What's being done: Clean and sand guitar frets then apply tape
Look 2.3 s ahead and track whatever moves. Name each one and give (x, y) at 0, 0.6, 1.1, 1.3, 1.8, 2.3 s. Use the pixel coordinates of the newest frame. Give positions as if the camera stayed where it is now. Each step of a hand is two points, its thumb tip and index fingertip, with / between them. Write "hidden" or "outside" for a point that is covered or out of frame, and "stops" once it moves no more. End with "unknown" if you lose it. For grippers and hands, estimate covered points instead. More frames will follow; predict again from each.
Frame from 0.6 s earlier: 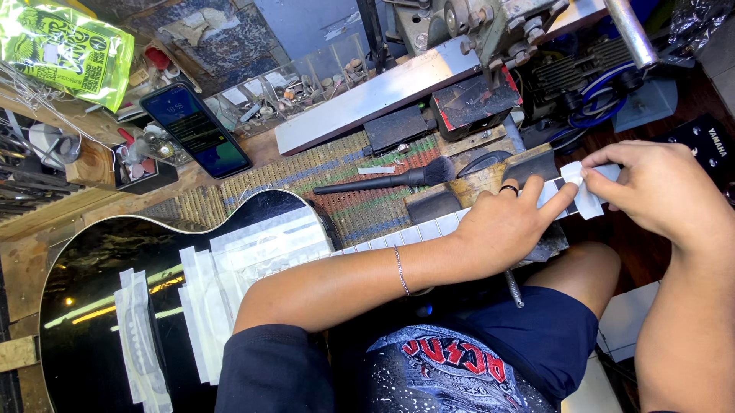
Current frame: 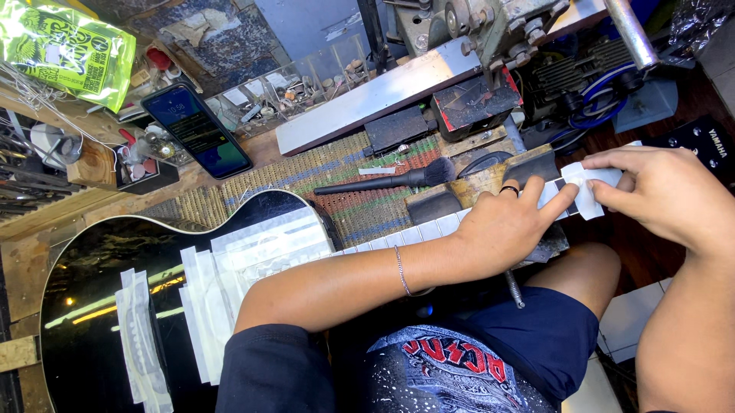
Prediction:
right hand: (594, 184)/(585, 168) (591, 180)/(584, 168) (589, 172)/(587, 169) (589, 171)/(589, 173) (601, 198)/(589, 159) (616, 208)/(592, 165)

